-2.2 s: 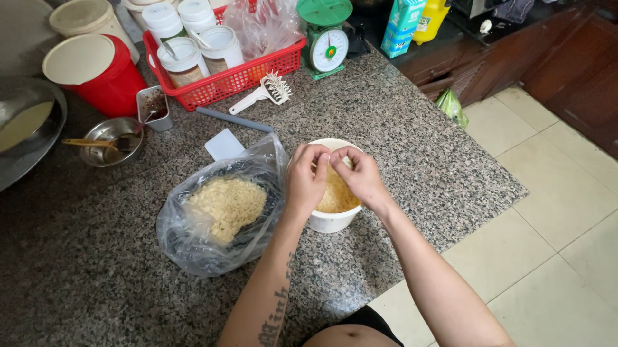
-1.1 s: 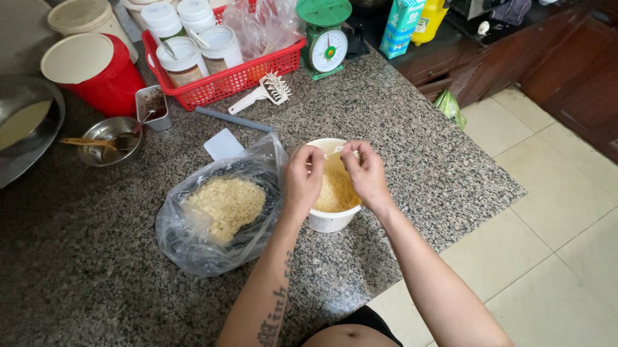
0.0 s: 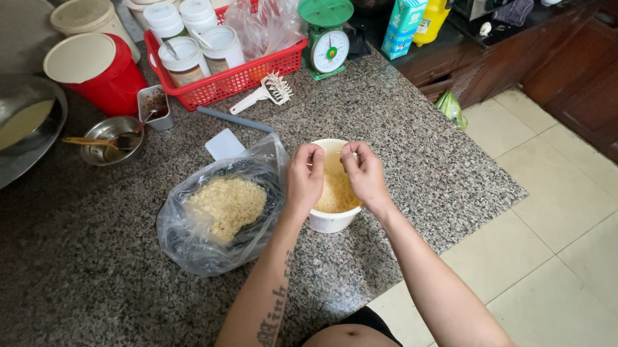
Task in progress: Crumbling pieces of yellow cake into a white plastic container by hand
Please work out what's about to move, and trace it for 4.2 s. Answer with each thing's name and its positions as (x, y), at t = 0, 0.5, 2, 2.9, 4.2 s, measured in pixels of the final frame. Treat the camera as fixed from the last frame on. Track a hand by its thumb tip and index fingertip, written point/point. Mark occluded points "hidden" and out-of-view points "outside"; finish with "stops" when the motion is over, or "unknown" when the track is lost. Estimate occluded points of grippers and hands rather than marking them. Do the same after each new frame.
left hand: (317, 152)/(320, 155) (331, 161)/(331, 152) (330, 156)/(329, 158) (307, 150)/(309, 151) (311, 151)/(314, 155)
right hand: (347, 149)/(342, 153) (338, 166)/(334, 139) (337, 154)/(333, 160) (348, 149)/(343, 152) (347, 149)/(341, 154)

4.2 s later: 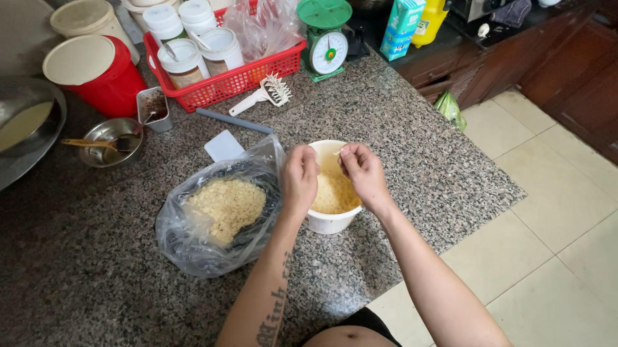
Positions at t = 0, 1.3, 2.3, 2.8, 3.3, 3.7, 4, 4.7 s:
left hand: (309, 152)/(313, 156) (311, 153)/(314, 155) (308, 152)/(312, 155) (317, 158)/(315, 152) (325, 156)/(327, 155) (323, 157)/(324, 159) (327, 159)/(327, 161) (328, 161)/(329, 163)
right hand: (345, 150)/(340, 154) (344, 151)/(339, 155) (350, 148)/(344, 152) (341, 164)/(341, 146) (338, 162)/(335, 139) (331, 158)/(328, 154) (333, 157)/(331, 154) (340, 156)/(335, 156)

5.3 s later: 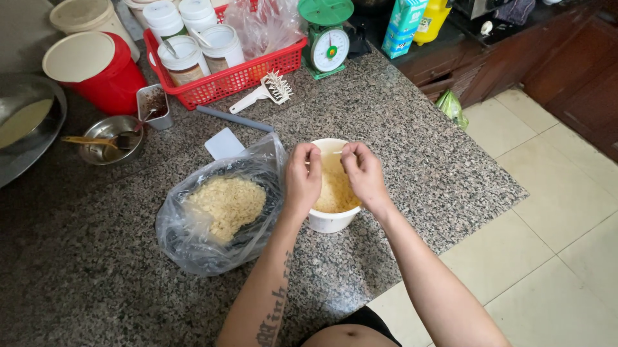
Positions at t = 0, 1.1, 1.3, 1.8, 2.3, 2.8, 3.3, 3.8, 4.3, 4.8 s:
left hand: (314, 151)/(316, 152) (328, 157)/(327, 159) (317, 152)/(317, 153) (331, 158)/(331, 158) (322, 156)/(319, 150) (320, 152)/(324, 152) (319, 152)/(325, 151) (327, 156)/(326, 159) (331, 158)/(329, 159) (322, 153)/(322, 163)
right hand: (346, 151)/(341, 155) (335, 155)/(333, 161) (346, 150)/(340, 156) (343, 151)/(338, 156) (342, 160)/(344, 141) (345, 157)/(338, 143) (336, 156)/(334, 158) (334, 156)/(332, 156) (338, 151)/(336, 153) (335, 156)/(337, 152)

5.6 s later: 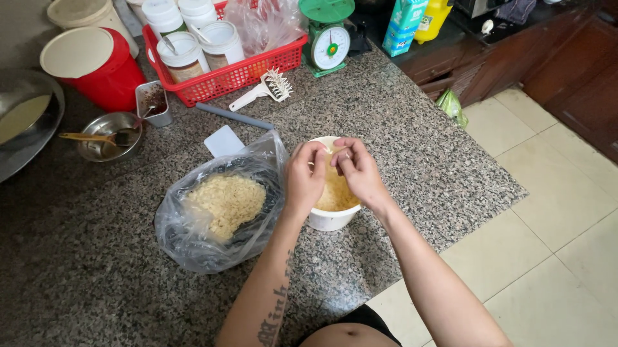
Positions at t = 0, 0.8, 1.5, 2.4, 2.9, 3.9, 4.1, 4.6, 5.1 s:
left hand: (320, 152)/(324, 151) (331, 158)/(329, 160) (326, 154)/(327, 156) (325, 157)/(324, 158) (326, 156)/(326, 157) (337, 160)/(332, 151) (333, 159)/(332, 159) (325, 156)/(323, 148) (327, 154)/(329, 152)
right hand: (342, 157)/(335, 144) (338, 152)/(335, 157) (337, 150)/(334, 148) (339, 150)/(336, 154) (337, 153)/(335, 155) (350, 144)/(344, 150) (352, 144)/(346, 150) (346, 159)/(341, 137) (344, 156)/(335, 138)

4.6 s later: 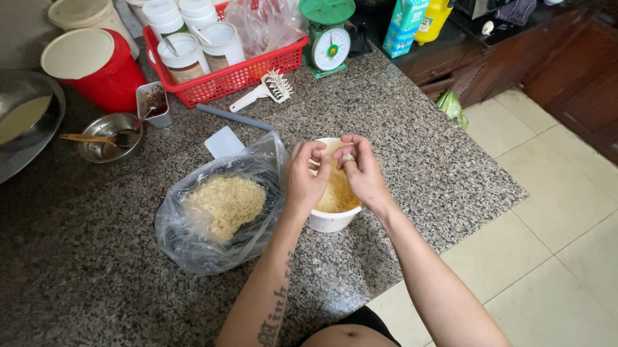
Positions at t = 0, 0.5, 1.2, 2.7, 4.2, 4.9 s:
left hand: (326, 157)/(324, 149) (328, 155)/(330, 153) (325, 152)/(326, 154) (332, 158)/(330, 161) (329, 156)/(328, 155) (334, 158)/(333, 158)
right hand: (346, 160)/(342, 138) (345, 157)/(336, 139) (343, 156)/(332, 149) (339, 153)/(336, 159) stops

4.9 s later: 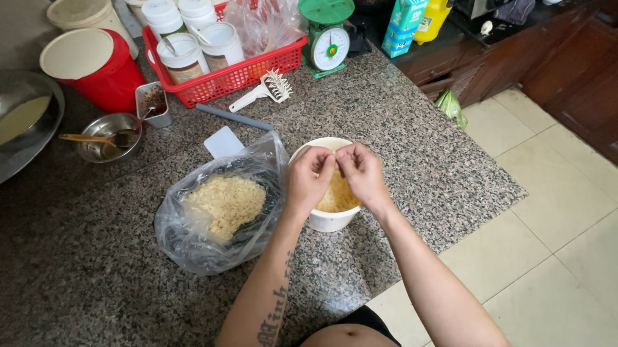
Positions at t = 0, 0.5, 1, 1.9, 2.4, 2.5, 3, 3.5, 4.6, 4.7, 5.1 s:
left hand: (333, 157)/(332, 157) (326, 153)/(325, 156) (320, 153)/(318, 148) (334, 157)/(335, 157) (319, 150)/(322, 151) (317, 149)/(321, 151) (324, 151)/(325, 152) (327, 155)/(326, 156) (323, 152)/(322, 155) (327, 154)/(327, 156) (318, 156)/(317, 158)
right hand: (340, 151)/(337, 157) (340, 153)/(336, 155) (336, 159)/(339, 149) (349, 144)/(334, 142) (335, 155)/(330, 156) stops

